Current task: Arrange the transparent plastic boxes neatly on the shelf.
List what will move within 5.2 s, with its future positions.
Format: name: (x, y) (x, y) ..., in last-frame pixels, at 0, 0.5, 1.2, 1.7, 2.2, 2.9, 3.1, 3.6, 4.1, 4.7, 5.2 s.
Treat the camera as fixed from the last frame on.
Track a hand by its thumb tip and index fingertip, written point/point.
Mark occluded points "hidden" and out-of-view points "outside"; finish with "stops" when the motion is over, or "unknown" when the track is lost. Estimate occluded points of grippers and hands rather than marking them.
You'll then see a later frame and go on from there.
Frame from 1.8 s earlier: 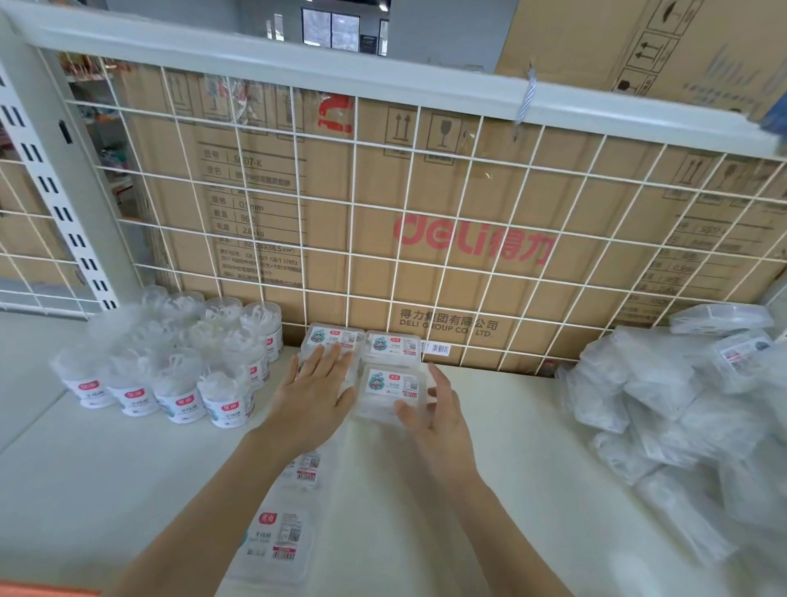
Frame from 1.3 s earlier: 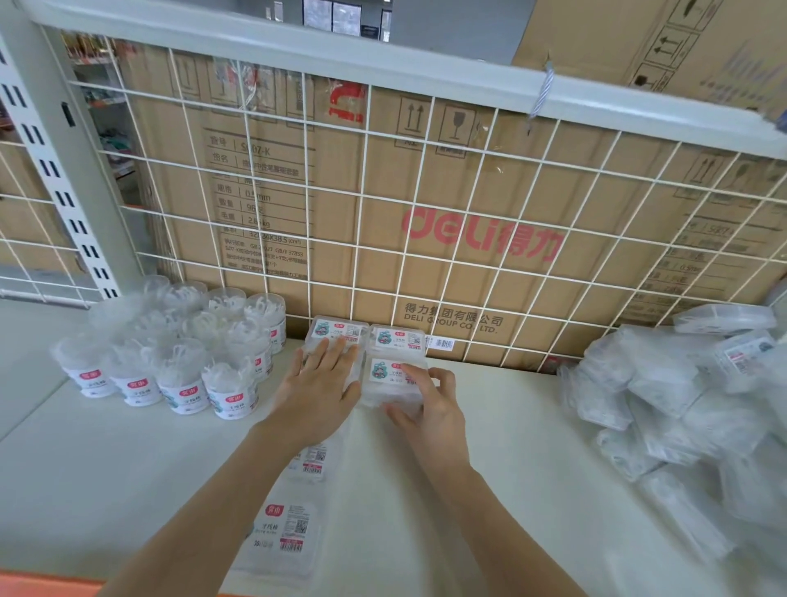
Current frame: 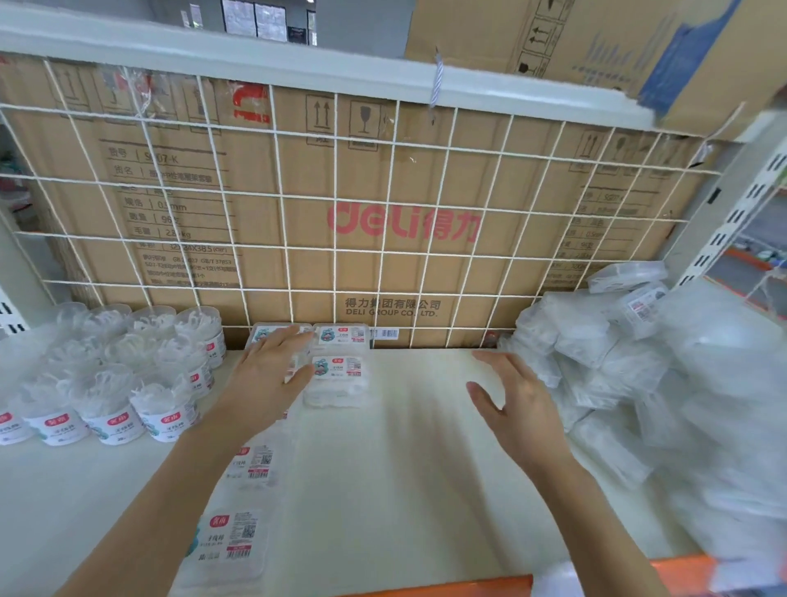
clear labelled plastic box: hidden (581, 328) (582, 328) (552, 276) (481, 283) (366, 367) (368, 394) (353, 394) (348, 450) (341, 440) (337, 438)
clear labelled plastic box: hidden hidden (603, 357) (604, 337) (580, 315) (443, 383) (403, 389) (363, 359) (349, 424) (342, 413) (337, 410)
left hand: (310, 362)/(314, 328) (506, 346)/(505, 323) (577, 345)/(587, 301) (546, 281)/(546, 266) (452, 276)/(462, 279) (355, 347)/(365, 331) (374, 340)/(383, 344) (351, 358)/(350, 342) (306, 394)/(307, 359) (298, 395)/(318, 356) (302, 390)/(317, 357)
right hand: (470, 385)/(474, 358) (625, 405)/(634, 370) (581, 392)/(600, 356) (595, 368)/(608, 343) (612, 313)/(609, 313) (448, 347)/(455, 340) (408, 344)/(406, 336) (375, 378)/(371, 344) (361, 423)/(368, 404) (352, 448)/(360, 388) (336, 435)/(355, 382)

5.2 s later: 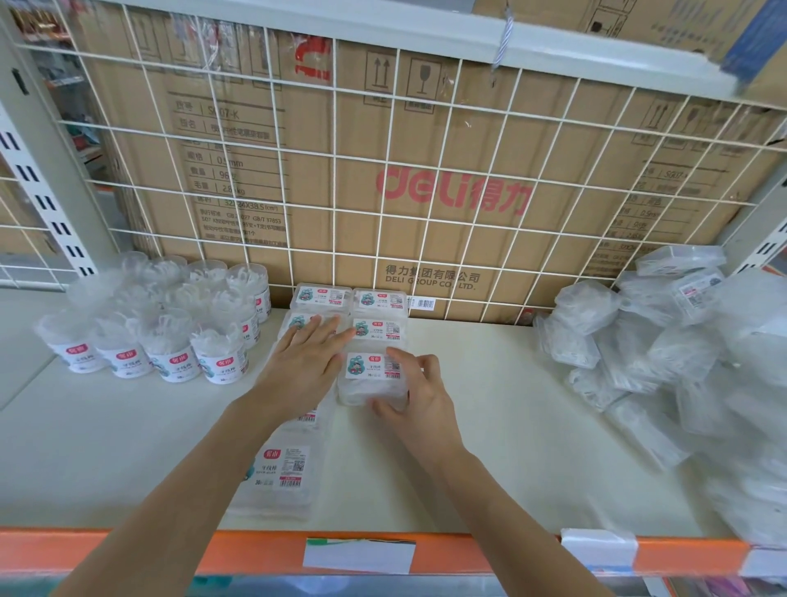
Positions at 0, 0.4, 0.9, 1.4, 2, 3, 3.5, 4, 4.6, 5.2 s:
clear labelled plastic box: (585, 305) (585, 305) (585, 305) (585, 305) (588, 304) (523, 279) (473, 296) (426, 318) (416, 373) (448, 352)
clear labelled plastic box: hidden hidden hidden hidden hidden (585, 310) (579, 286) (544, 321) (470, 353) (483, 355)
left hand: (341, 348)/(354, 319) (342, 348)/(354, 319) (341, 346)/(353, 320) (355, 338)/(364, 307) (567, 308)/(570, 277) (513, 268)/(520, 270) (457, 280)/(470, 281) (406, 315)/(423, 310) (435, 328)/(441, 332) (472, 379)/(444, 349)
right hand: (370, 393)/(390, 345) (368, 392)/(395, 343) (369, 400)/(400, 334) (519, 382)/(528, 349) (615, 361)/(619, 345) (547, 322)/(572, 289) (571, 299)/(573, 275) (552, 324)/(560, 295) (486, 347)/(466, 324) (483, 373)/(455, 348)

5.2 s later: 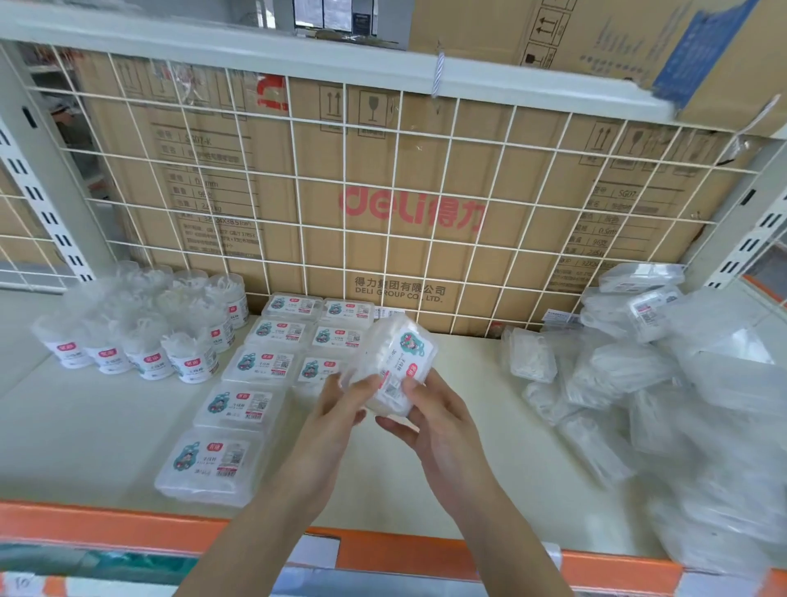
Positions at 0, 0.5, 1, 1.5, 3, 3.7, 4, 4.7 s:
clear labelled plastic box: (373, 359) (361, 470) (325, 449) (312, 445) (306, 443) hidden hidden hidden
clear labelled plastic box: (402, 363) (369, 443) (335, 420) (319, 416) (312, 413) stops
clear labelled plastic box: (599, 447) (599, 447) (599, 447) (599, 447) (599, 447) (599, 447) (599, 447) (582, 446)
left hand: (383, 384)/(380, 358) (295, 412)/(288, 364) (269, 417)/(293, 361) (269, 410)/(293, 362) (280, 400)/(290, 358) (398, 399)/(408, 364) (508, 388)/(516, 352) (513, 363)/(549, 341)
right hand: (403, 380)/(387, 356) (377, 429)/(378, 431) (336, 426)/(363, 385) (322, 453)/(347, 390) (338, 431)/(377, 387) (567, 472)/(589, 439) (572, 471)/(592, 436) (567, 467)/(587, 431)

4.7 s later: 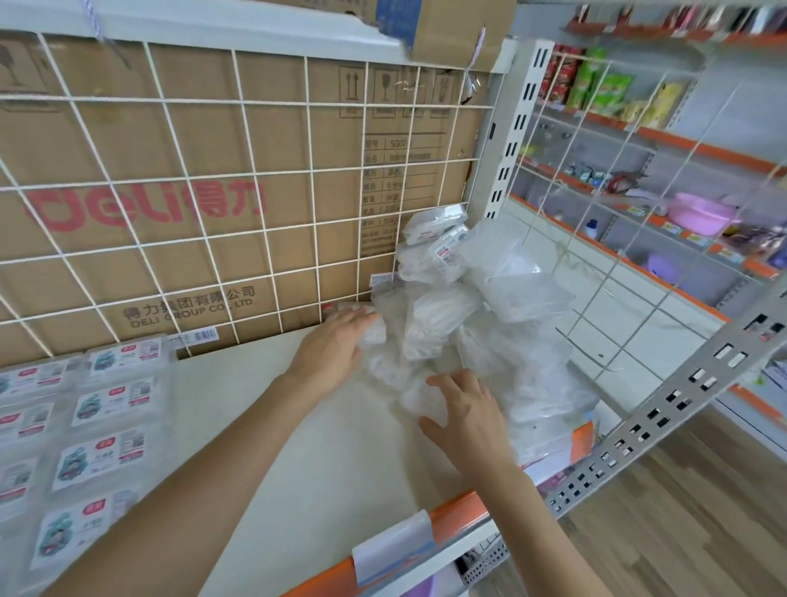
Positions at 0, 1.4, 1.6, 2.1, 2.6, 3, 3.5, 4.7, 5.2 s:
clear labelled plastic box: (363, 325) (32, 542) (7, 563) outside outside outside outside outside outside
clear labelled plastic box: (427, 399) (114, 524) (87, 535) outside outside outside outside outside outside
left hand: (349, 343)/(376, 307) outside outside outside/(4, 543) outside/(5, 532) outside/(16, 537) outside/(1, 538) outside/(13, 536) outside/(18, 537)
right hand: (422, 422)/(430, 381) (99, 552)/(141, 464) (48, 562)/(179, 420) outside/(113, 559) (171, 582)/(191, 526) (144, 576)/(159, 546) outside/(97, 580) outside/(112, 553) outside/(120, 549)

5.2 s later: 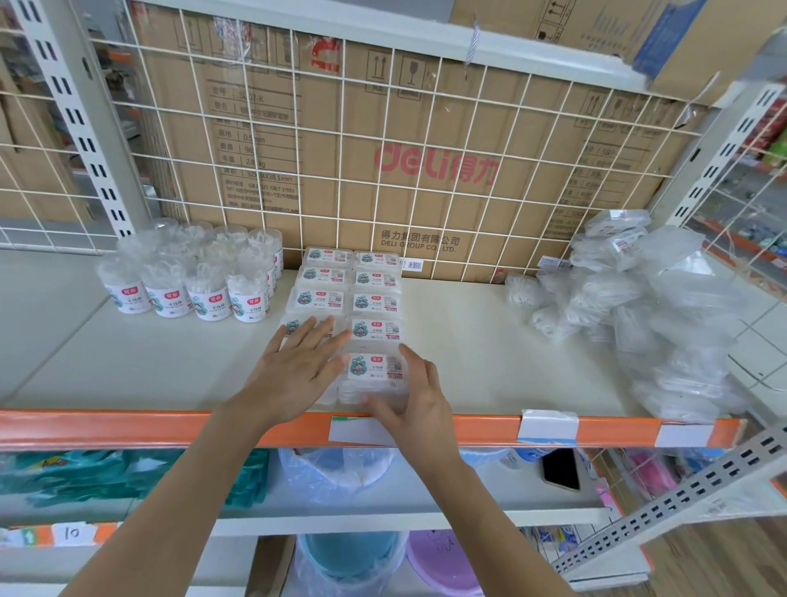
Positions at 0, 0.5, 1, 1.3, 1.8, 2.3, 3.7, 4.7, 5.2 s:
clear labelled plastic box: hidden hidden (607, 289) (607, 289) (608, 287) (598, 275) (464, 265) (446, 293) (430, 286)
clear labelled plastic box: hidden hidden hidden hidden (689, 291) (700, 285) (525, 255) (448, 276) (431, 270)
left hand: (342, 350)/(350, 320) (348, 342)/(355, 311) (484, 318)/(483, 302) (549, 292)/(544, 280) (616, 305)/(608, 276) (605, 279)/(592, 267) (459, 255)/(458, 255) (407, 255)/(403, 233) (405, 266)/(399, 250)
right hand: (367, 390)/(398, 344) (512, 369)/(518, 346) (605, 359)/(609, 341) (670, 305)/(670, 290) (665, 292)/(685, 283) (681, 286)/(693, 271) (517, 257)/(529, 240) (456, 276)/(457, 268) (427, 289)/(438, 264)

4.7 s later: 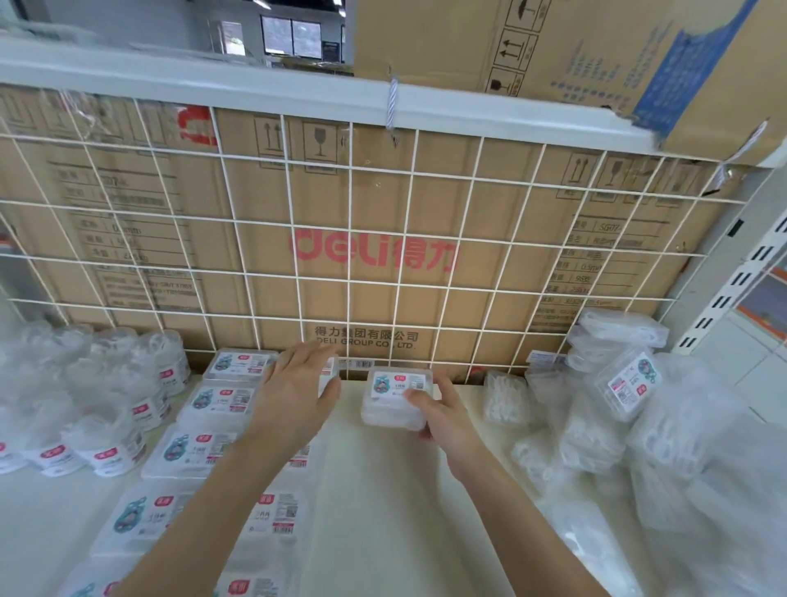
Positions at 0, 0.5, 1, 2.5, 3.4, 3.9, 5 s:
clear labelled plastic box: (393, 415) (374, 403) (363, 396) stops
clear labelled plastic box: (398, 388) (377, 378) (367, 372) stops
clear labelled plastic box: (630, 383) (630, 383) (630, 383) (630, 383) (607, 394) (497, 418) (437, 439)
clear labelled plastic box: (588, 542) (588, 542) (588, 542) (588, 542) (581, 539) (625, 527) (472, 434)
left hand: (334, 370)/(334, 336) (325, 393)/(335, 351) (329, 387)/(333, 351) (361, 361)/(368, 347) (582, 380)/(582, 360) (466, 403)/(483, 392) (437, 448)/(434, 407)
right hand: (406, 393)/(412, 375) (369, 407)/(388, 368) (360, 399)/(377, 359) (549, 511)/(562, 487) (566, 548)/(554, 486) (610, 510)/(599, 471) (481, 431)/(465, 412)

